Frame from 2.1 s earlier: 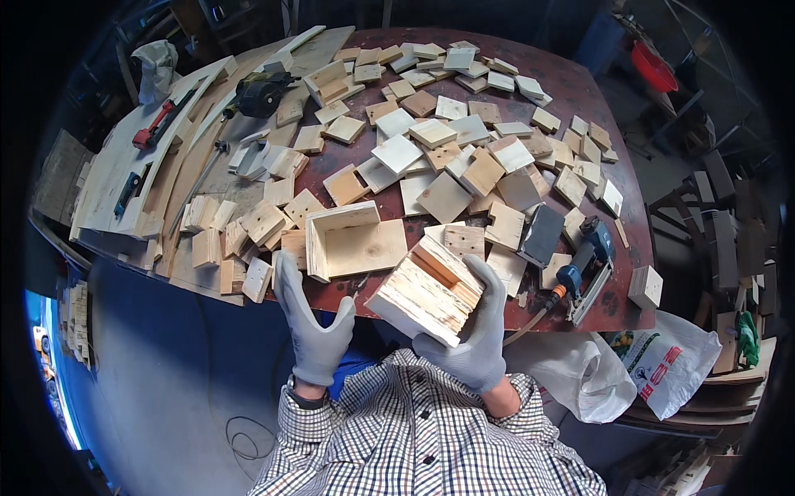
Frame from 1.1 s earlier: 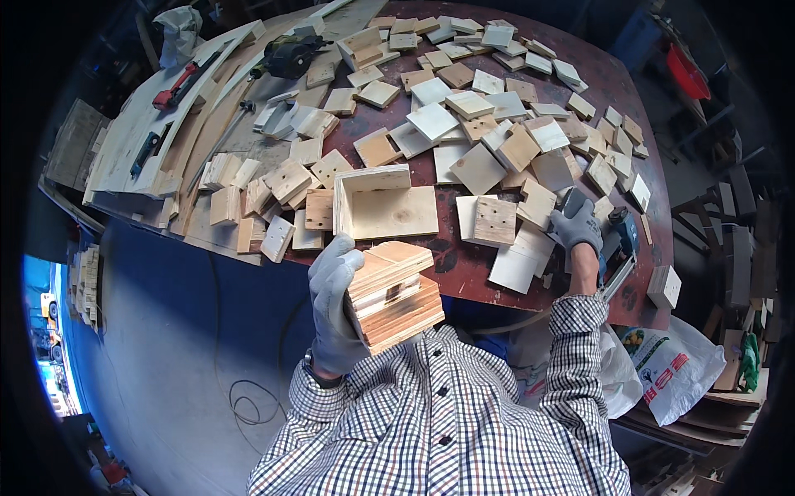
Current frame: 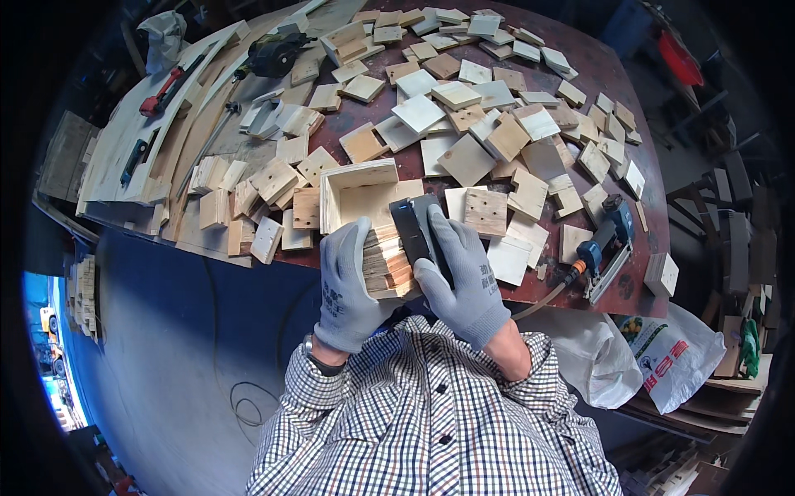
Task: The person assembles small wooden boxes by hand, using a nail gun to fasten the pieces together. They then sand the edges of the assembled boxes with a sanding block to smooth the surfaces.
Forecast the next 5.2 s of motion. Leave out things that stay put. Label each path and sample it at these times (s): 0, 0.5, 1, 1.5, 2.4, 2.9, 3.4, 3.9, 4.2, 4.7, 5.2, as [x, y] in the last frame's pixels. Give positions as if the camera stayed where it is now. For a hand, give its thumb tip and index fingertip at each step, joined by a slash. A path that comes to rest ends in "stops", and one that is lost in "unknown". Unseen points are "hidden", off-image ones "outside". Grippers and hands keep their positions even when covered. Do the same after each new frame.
layered plywood block: [388, 263] [385, 257] [379, 270] [378, 270] [384, 285] [374, 265] [354, 266] [362, 269] [368, 271] [373, 280] [368, 244]
dark gray sanding block: [420, 239] [435, 239] [442, 229] [411, 221] [446, 197] [444, 241] [391, 251] [385, 250] [463, 223] [409, 241] [417, 219]
left hand: [409, 285]/[364, 222] [410, 290]/[347, 221] [405, 305]/[332, 234] [409, 302]/[350, 229] [409, 330]/[346, 238] [395, 285]/[338, 226] [397, 288]/[347, 226] [392, 296]/[373, 233] [369, 285]/[344, 231] [380, 287]/[355, 231] [399, 276]/[341, 214]
right hand: [417, 279]/[435, 214] [436, 270]/[451, 217] [437, 261]/[452, 205] [413, 267]/[422, 199] [449, 230]/[458, 173] [445, 287]/[456, 215] [408, 301]/[399, 239] [409, 293]/[371, 259] [474, 259]/[453, 224] [442, 271]/[407, 246] [404, 272]/[416, 203]

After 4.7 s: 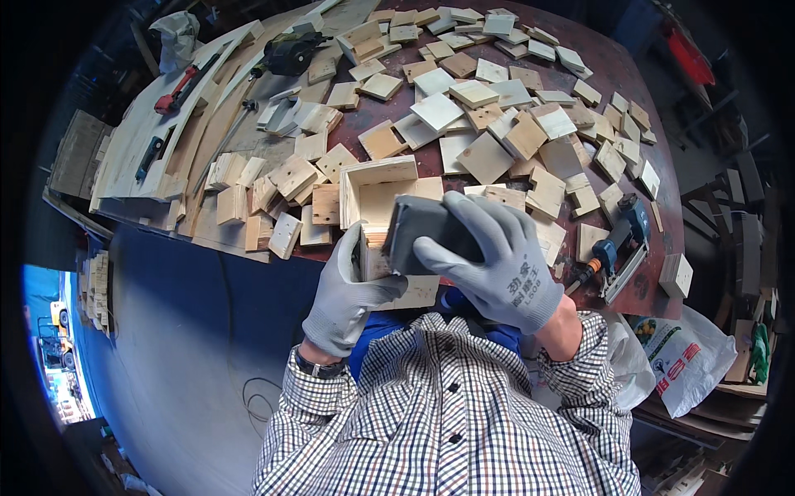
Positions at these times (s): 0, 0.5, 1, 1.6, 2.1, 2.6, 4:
layered plywood block: [393, 275] [388, 240] [372, 257] [376, 275] [378, 288] [332, 245] [386, 269]
dark gray sanding block: [431, 236] [438, 213] [415, 229] [455, 223] [463, 191] [430, 298] [430, 204]
left hand: [400, 282]/[375, 226] [419, 271]/[361, 210] [416, 283]/[357, 211] [315, 289]/[363, 240] [304, 272]/[374, 231] [379, 251]/[354, 220] [341, 270]/[372, 218]
right hand: [462, 267]/[428, 240] [424, 267]/[438, 198] [429, 277]/[431, 211] [455, 269]/[473, 205] [466, 229]/[478, 167] [453, 326]/[438, 261] [457, 223]/[454, 161]

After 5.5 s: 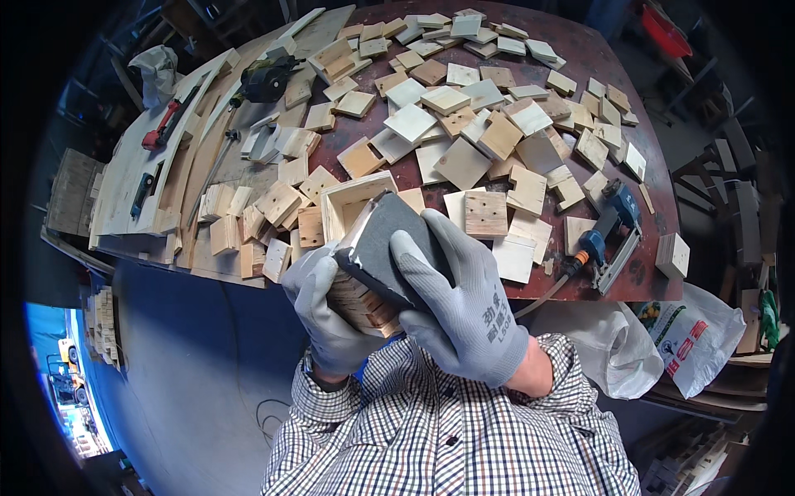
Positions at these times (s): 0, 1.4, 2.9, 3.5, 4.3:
layered plywood block: [360, 301] [394, 282] [333, 262] [315, 263] [348, 260]
dark gray sanding block: [390, 252] [436, 232] [385, 278] [415, 325] [429, 241]
left hand: [415, 311]/[325, 264] [408, 295]/[359, 234] [300, 275]/[350, 240] [315, 262]/[347, 233] [322, 273]/[348, 232]
right hand: [417, 312]/[418, 231] [448, 285]/[437, 232] [407, 328]/[396, 260] [450, 361]/[419, 295] [450, 288]/[441, 213]

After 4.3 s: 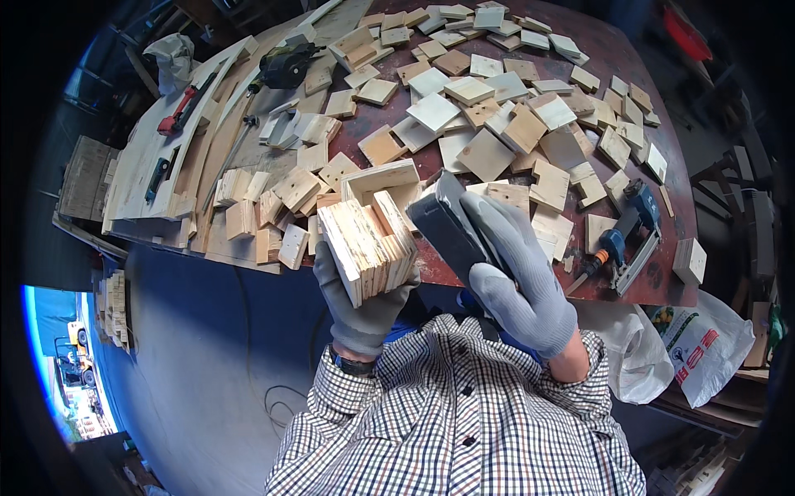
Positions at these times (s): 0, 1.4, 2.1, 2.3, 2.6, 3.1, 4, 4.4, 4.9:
layered plywood block: [366, 248] [389, 254] [382, 263] [409, 269] [409, 265] [372, 270] [408, 257] [417, 273] [392, 267]
dark gray sanding block: [452, 231] [434, 218] [424, 257] [421, 210] [426, 211] [408, 257] [471, 201] [442, 192] [423, 240]
left hand: [340, 261]/[367, 220] [399, 259]/[353, 224] [437, 290]/[342, 216] [445, 298]/[360, 220] [426, 290]/[388, 234] [422, 285]/[346, 222] [426, 270]/[355, 208] [423, 277]/[378, 219] [431, 278]/[396, 220]
right hand: [472, 280]/[465, 203] [453, 254]/[460, 190] [440, 294]/[433, 228] [431, 249]/[430, 192] [432, 244]/[434, 188] [423, 295]/[425, 233] [461, 252]/[473, 191] [443, 245]/[451, 179] [439, 279]/[424, 225]

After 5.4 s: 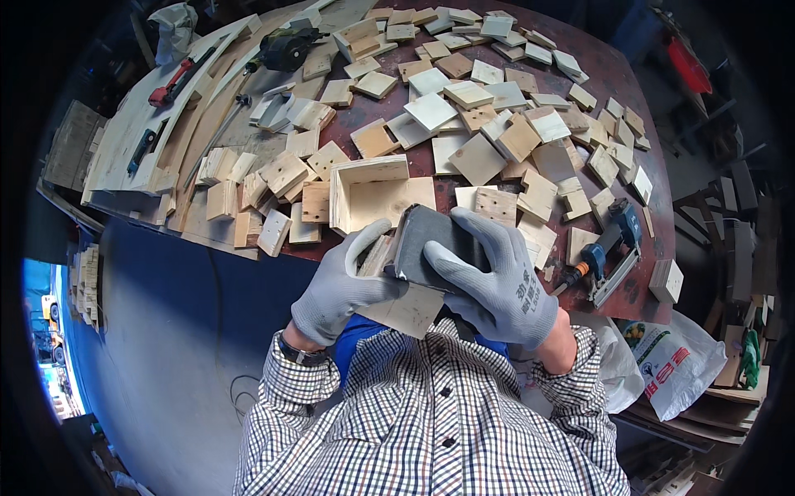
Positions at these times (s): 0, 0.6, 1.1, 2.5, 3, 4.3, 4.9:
layered plywood block: [397, 291] [399, 281] [364, 272] [364, 256] [329, 230] [320, 236] [363, 268]
dark gray sanding block: [432, 250] [465, 236] [503, 246] [428, 215] [436, 264] [434, 275] [433, 202]
left hand: [406, 287]/[396, 229] [395, 284]/[379, 220] [348, 276]/[352, 219] [304, 250]/[358, 216] [381, 266]/[355, 221] [323, 250]/[311, 215] [340, 288]/[344, 247]
right hand: [448, 292]/[426, 241] [472, 290]/[469, 232] [512, 265]/[512, 217] [438, 267]/[454, 199] [456, 291]/[449, 229] [446, 292]/[445, 246] [459, 207]/[440, 169]

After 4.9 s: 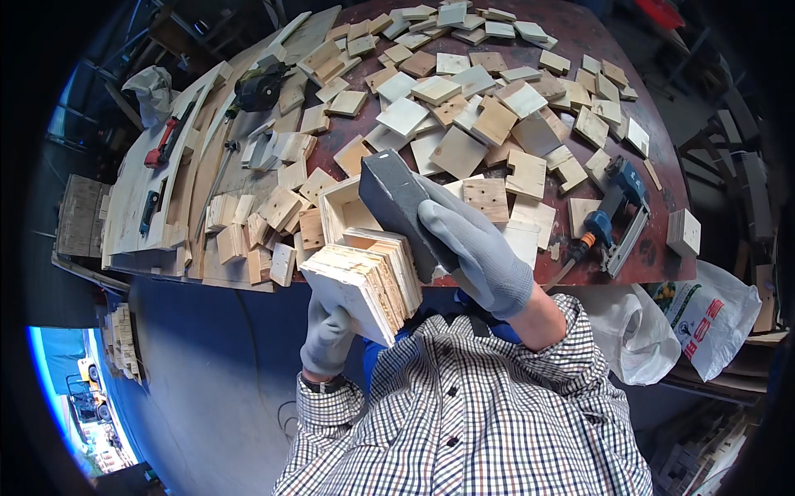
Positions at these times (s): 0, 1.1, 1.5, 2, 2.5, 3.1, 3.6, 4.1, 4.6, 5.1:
layered plywood block: [361, 284] [343, 256] [369, 237] [380, 207] [368, 232] [372, 232] [353, 224] [353, 241] [354, 266] [335, 247]
dark gray sanding block: [404, 211] [422, 280] [424, 210] [377, 261] [413, 232] [418, 233] [409, 229] [390, 219] [384, 227] [378, 249]
left hand: [338, 308]/[344, 266] [302, 262]/[344, 228] [329, 245]/[381, 208] [342, 248]/[387, 223] [348, 241]/[390, 213] [346, 240]/[364, 214] [331, 243]/[356, 211] [364, 262]/[339, 231] [390, 278]/[331, 246] [370, 295]/[328, 245]
right hand: [423, 213]/[409, 176] [444, 305]/[429, 242] [420, 263]/[462, 177] [403, 299]/[383, 254] [418, 279]/[422, 215] [422, 276]/[421, 219] [413, 273]/[416, 218] [397, 280]/[406, 199] [399, 292]/[405, 205] [403, 306]/[383, 259]

